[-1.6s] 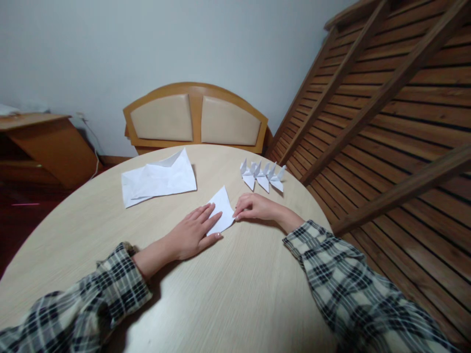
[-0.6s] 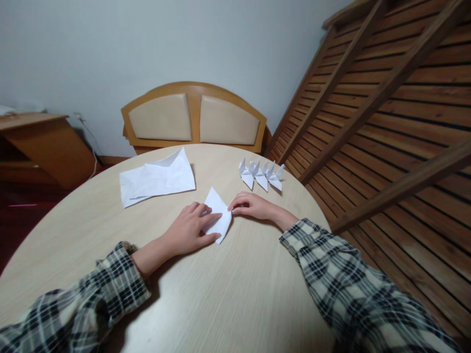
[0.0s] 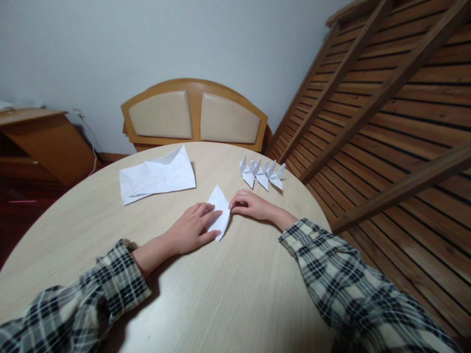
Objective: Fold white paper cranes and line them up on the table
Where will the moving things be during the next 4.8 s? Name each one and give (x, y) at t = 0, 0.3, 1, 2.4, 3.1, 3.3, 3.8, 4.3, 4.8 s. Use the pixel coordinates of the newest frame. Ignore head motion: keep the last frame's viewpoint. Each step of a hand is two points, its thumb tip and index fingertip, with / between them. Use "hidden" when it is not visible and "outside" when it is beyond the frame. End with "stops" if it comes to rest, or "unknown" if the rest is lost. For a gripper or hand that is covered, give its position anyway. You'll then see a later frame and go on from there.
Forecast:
left hand: (220, 232)/(221, 213) (220, 234)/(219, 211) (219, 233)/(224, 215) (221, 236)/(220, 217) (220, 235)/(220, 210) (221, 236)/(221, 210) (222, 236)/(220, 212) (204, 208)/(206, 204) (200, 203)/(199, 205)
right hand: (230, 211)/(229, 210) (227, 210)/(230, 209) (225, 210)/(231, 208) (229, 205)/(229, 207) (230, 205)/(223, 207) (226, 210)/(222, 208) (223, 215)/(225, 211) (221, 222)/(225, 212) (222, 222)/(225, 212)

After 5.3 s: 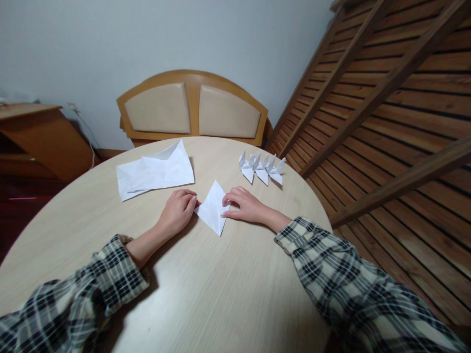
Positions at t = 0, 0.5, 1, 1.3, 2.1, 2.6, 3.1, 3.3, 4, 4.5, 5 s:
left hand: (196, 197)/(198, 207) (200, 203)/(203, 201) (199, 209)/(209, 205) (198, 210)/(208, 211) (209, 210)/(208, 199) (210, 212)/(210, 210) (216, 224)/(210, 211) (218, 233)/(210, 212) (209, 209)/(207, 208) (209, 210)/(200, 204) (209, 210)/(213, 201)

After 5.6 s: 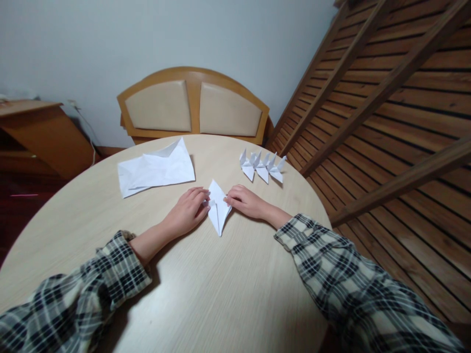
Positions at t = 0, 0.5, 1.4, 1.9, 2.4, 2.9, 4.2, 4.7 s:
left hand: (209, 207)/(210, 203) (209, 203)/(208, 205) (209, 223)/(220, 221) (218, 233)/(215, 224) (214, 225)/(213, 222) (211, 213)/(212, 212) (204, 198)/(202, 198) (206, 204)/(206, 198)
right hand: (223, 200)/(229, 207) (226, 208)/(229, 208) (224, 210)/(230, 208) (224, 210)/(230, 208) (223, 205)/(230, 208) (226, 198)/(229, 205) stops

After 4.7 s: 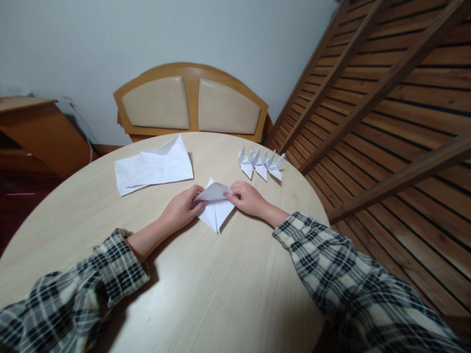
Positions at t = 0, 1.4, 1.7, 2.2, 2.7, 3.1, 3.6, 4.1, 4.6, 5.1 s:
white paper being folded into a crane: (215, 204) (213, 204) (214, 204) (218, 202) (225, 201) (225, 201) (222, 205) (220, 207) (220, 211) (220, 204)
left hand: (205, 202)/(205, 196) (201, 199)/(202, 195) (202, 199)/(203, 194) (200, 191)/(207, 195) (210, 207)/(217, 193) (213, 211)/(218, 194) (214, 211)/(213, 194) (216, 212)/(209, 194) (219, 217)/(212, 201) (218, 214)/(210, 202)
right hand: (224, 195)/(231, 203) (226, 197)/(226, 201) (228, 198)/(226, 201) (232, 194)/(227, 195) (234, 192)/(228, 190) (233, 193)/(226, 190) (229, 196)/(227, 199) (225, 201)/(219, 199) (222, 201)/(219, 203) (225, 196)/(224, 200)

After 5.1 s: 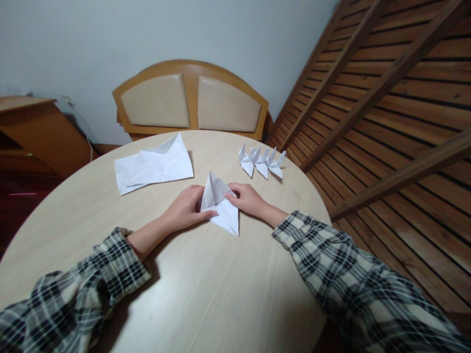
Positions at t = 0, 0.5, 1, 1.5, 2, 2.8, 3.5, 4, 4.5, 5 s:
white paper being folded into a crane: (221, 203) (220, 200) (215, 202) (213, 202) (212, 201) (211, 205) stops
left hand: (218, 213)/(211, 200) (211, 200)/(210, 198) (205, 195)/(199, 203) (204, 194)/(202, 202) (204, 194)/(201, 203) (205, 196)/(203, 205) (206, 197)/(201, 207) (207, 195)/(201, 206) (206, 197)/(205, 203) (208, 200)/(209, 193)
right hand: (225, 195)/(224, 198) (227, 192)/(224, 193) (227, 186)/(224, 196) (227, 197)/(217, 196) (225, 197)/(217, 196) (221, 201)/(217, 197) (222, 201)/(218, 195) (221, 201)/(219, 196) (221, 200)/(217, 187) (222, 201)/(219, 196)

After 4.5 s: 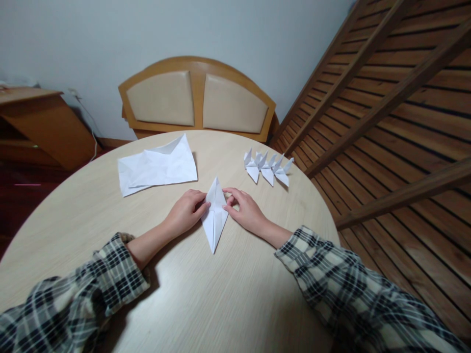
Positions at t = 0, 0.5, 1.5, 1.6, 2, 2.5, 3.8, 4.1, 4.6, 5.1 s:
left hand: (209, 203)/(208, 208) (211, 206)/(212, 198) (213, 207)/(215, 195) (213, 207)/(216, 195) (212, 207)/(215, 196) (213, 208)/(214, 196) (221, 218)/(218, 195) (223, 223)/(218, 195) (223, 222)/(217, 194) (223, 221)/(215, 191)
right hand: (225, 206)/(221, 193) (225, 208)/(222, 202) (221, 211)/(215, 198) (219, 211)/(214, 197) (217, 208)/(212, 196) (216, 205)/(213, 192) (215, 199)/(212, 187) (215, 199)/(213, 186) (217, 200)/(217, 180) (221, 198)/(215, 180)

